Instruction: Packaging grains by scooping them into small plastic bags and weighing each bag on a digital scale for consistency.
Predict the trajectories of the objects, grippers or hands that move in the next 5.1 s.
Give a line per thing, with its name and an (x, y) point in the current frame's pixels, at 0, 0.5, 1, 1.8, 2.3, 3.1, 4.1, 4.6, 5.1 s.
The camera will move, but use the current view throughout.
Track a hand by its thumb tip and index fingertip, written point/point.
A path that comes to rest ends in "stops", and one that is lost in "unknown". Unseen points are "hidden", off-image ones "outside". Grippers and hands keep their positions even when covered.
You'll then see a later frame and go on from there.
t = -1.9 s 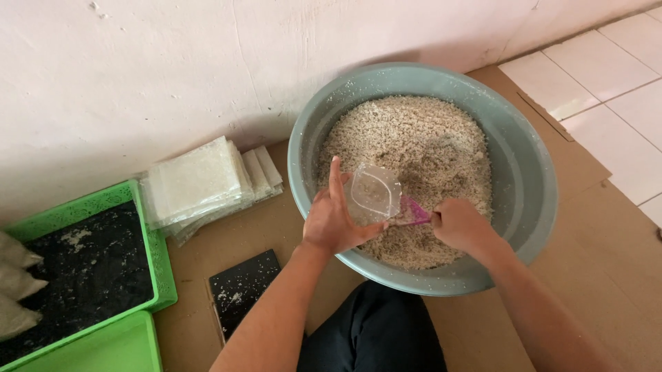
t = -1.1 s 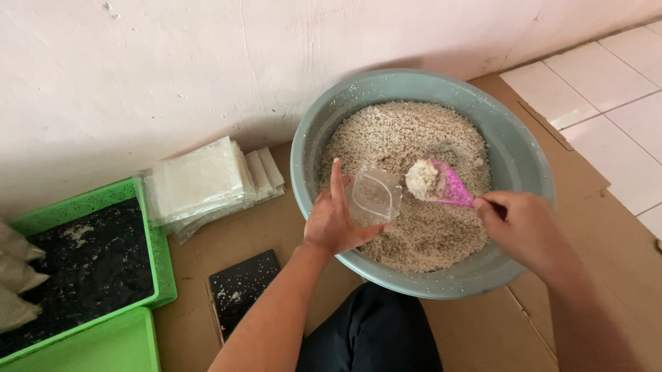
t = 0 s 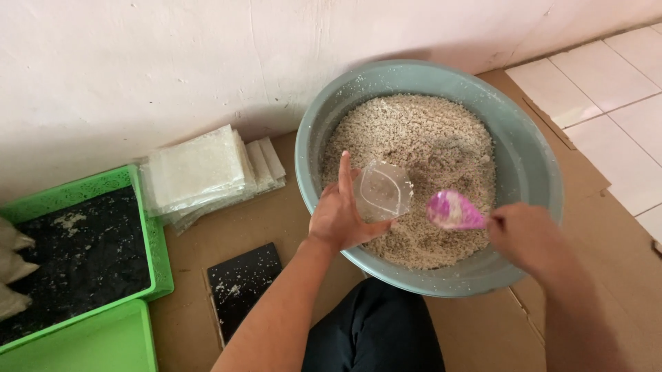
pink plastic scoop: (462, 213) (416, 227) (443, 213) (416, 185) (462, 197) (422, 207) (411, 187) (476, 168) (462, 211)
right hand: (494, 223)/(494, 240) (431, 232)/(444, 255) (468, 226)/(463, 235) (445, 211)/(443, 199) (491, 213)/(488, 228) (436, 213)/(438, 227) (439, 211)/(437, 202) (514, 195)/(510, 186) (482, 213)/(489, 229)

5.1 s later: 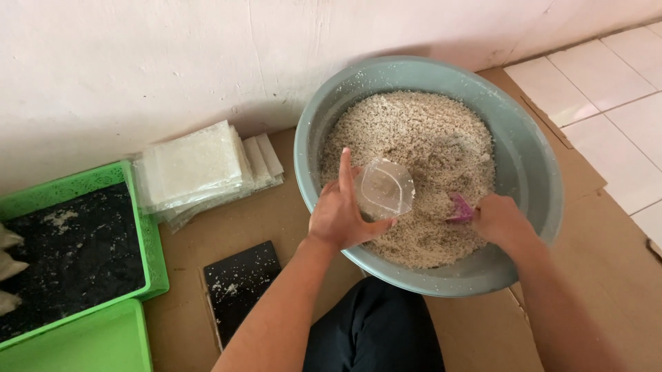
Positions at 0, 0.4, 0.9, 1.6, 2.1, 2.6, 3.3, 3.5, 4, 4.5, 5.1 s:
pink plastic scoop: (461, 211) (471, 204) (463, 171) (472, 186) (448, 180) (449, 165) (468, 169) (467, 194) (435, 186) (459, 168) (477, 180)
left hand: (390, 227)/(344, 153) (393, 225)/(342, 151) (394, 225)/(341, 150) (391, 226)/(342, 153) (391, 226)/(343, 153) (393, 224)/(341, 151) (393, 223)/(340, 152) (392, 222)/(342, 152) (391, 227)/(357, 161) (394, 225)/(354, 161) (393, 225)/(346, 155)
right hand: (481, 213)/(488, 229) (500, 212)/(500, 232) (498, 197)/(497, 190) (494, 199)/(502, 215) (468, 189)/(474, 203) (481, 188)/(476, 183) (504, 199)/(496, 188) (496, 204)/(495, 222) (456, 197)/(457, 202) (493, 193)/(489, 187) (512, 203)/(514, 222)

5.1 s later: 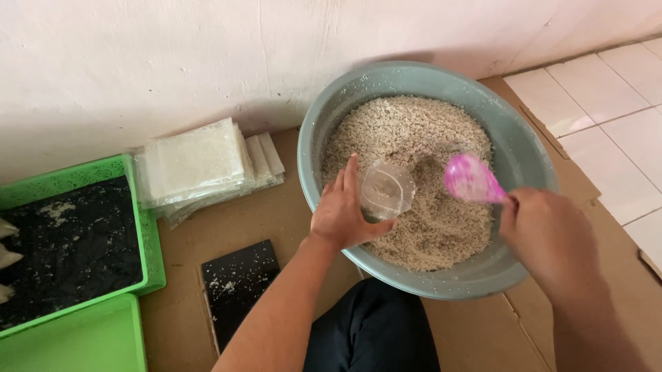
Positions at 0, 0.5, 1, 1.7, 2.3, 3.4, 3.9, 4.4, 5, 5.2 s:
pink plastic scoop: (480, 184) (436, 211) (471, 187) (457, 173) (428, 201) (458, 181) (438, 234) (425, 254) stops
small clear zip bag: (387, 189) (387, 190) (386, 190) (386, 190) (386, 190) (387, 190) (388, 192) (386, 188) (371, 185) (283, 217)
left hand: (396, 226)/(351, 156) (396, 228)/(355, 156) (392, 225)/(353, 155) (394, 226)/(352, 154) (394, 228)/(351, 155) (392, 226)/(350, 154) (394, 232)/(356, 160) (378, 219)/(349, 150) (308, 213)/(307, 176) (233, 226)/(243, 203)
right hand: (513, 207)/(515, 225) (456, 217)/(468, 233) (508, 210)/(503, 210) (495, 201)/(491, 202) (442, 210)/(446, 216) (493, 205)/(484, 207) (441, 227)/(447, 213) (414, 203)/(418, 196) (420, 174)/(418, 173) (354, 185)/(358, 183)

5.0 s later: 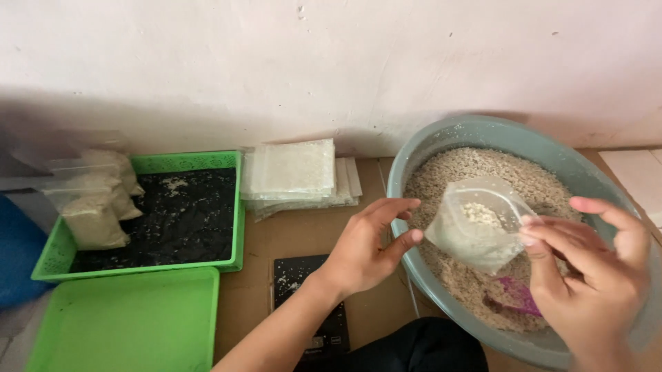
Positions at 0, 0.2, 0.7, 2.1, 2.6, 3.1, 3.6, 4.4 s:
pink plastic scoop: (520, 299) (520, 299) (520, 299) (520, 299) (520, 299) (520, 299) (530, 299) (536, 278)
small clear zip bag: (478, 224) (408, 232) (305, 282) (306, 301) stops
left hand: (421, 235)/(420, 203) (376, 228)/(382, 212) (279, 289)/(282, 270) (276, 304)/(268, 318) (279, 318)/(278, 310) (272, 315)/(247, 323) (266, 328)/(236, 330) (263, 328)/(239, 321)
right hand: (533, 225)/(532, 223) (470, 220)/(477, 219) (338, 285)/(331, 282) (340, 302)/(335, 295) (341, 312)/(335, 281) (361, 285)/(366, 251) (548, 293)/(574, 328) (560, 302)/(553, 309)

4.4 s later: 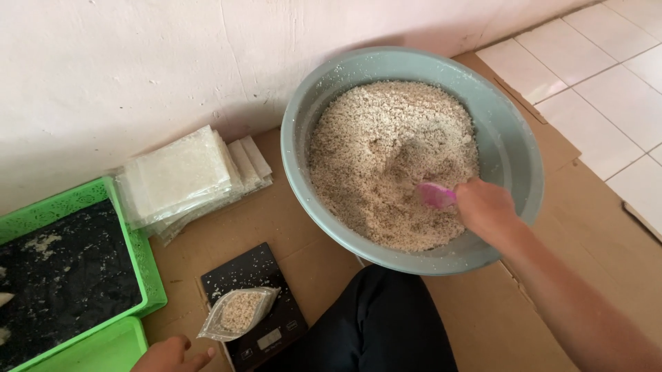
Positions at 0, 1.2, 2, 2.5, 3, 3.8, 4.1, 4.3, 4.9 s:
pink plastic scoop: (442, 195) (416, 197) (355, 214) (258, 277) (240, 312) (416, 144) (441, 158) (421, 151) (422, 148)
left hand: (216, 349)/(188, 354) (216, 350)/(186, 365) (214, 343)/(208, 307) (216, 337)/(211, 314) (217, 337)/(214, 312) (192, 359)/(195, 325) (209, 361)/(187, 336) (204, 367)/(183, 346) (206, 365)/(185, 345)
right hand: (470, 206)/(467, 215) (437, 208)/(437, 215) (391, 239)/(384, 224) (297, 289)/(287, 274) (285, 309)/(276, 303) (443, 167)/(441, 173) (459, 170)/(471, 183) (442, 166)/(444, 180) (445, 166)/(440, 170)

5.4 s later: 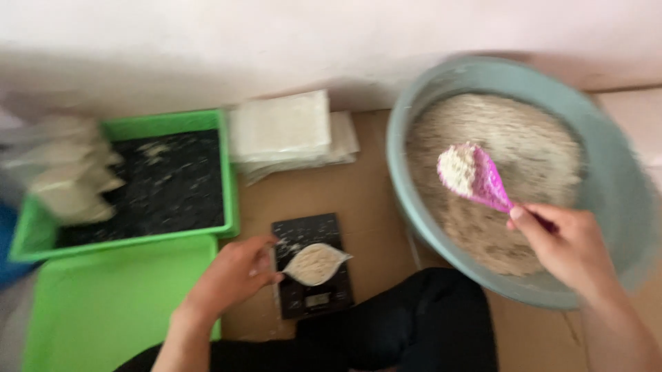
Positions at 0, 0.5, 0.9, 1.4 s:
pink plastic scoop: (485, 184) (356, 239) (342, 250) (345, 254)
right hand: (517, 212)/(509, 226) (388, 260)/(380, 246) (377, 263)/(371, 246) (381, 269)/(375, 254)

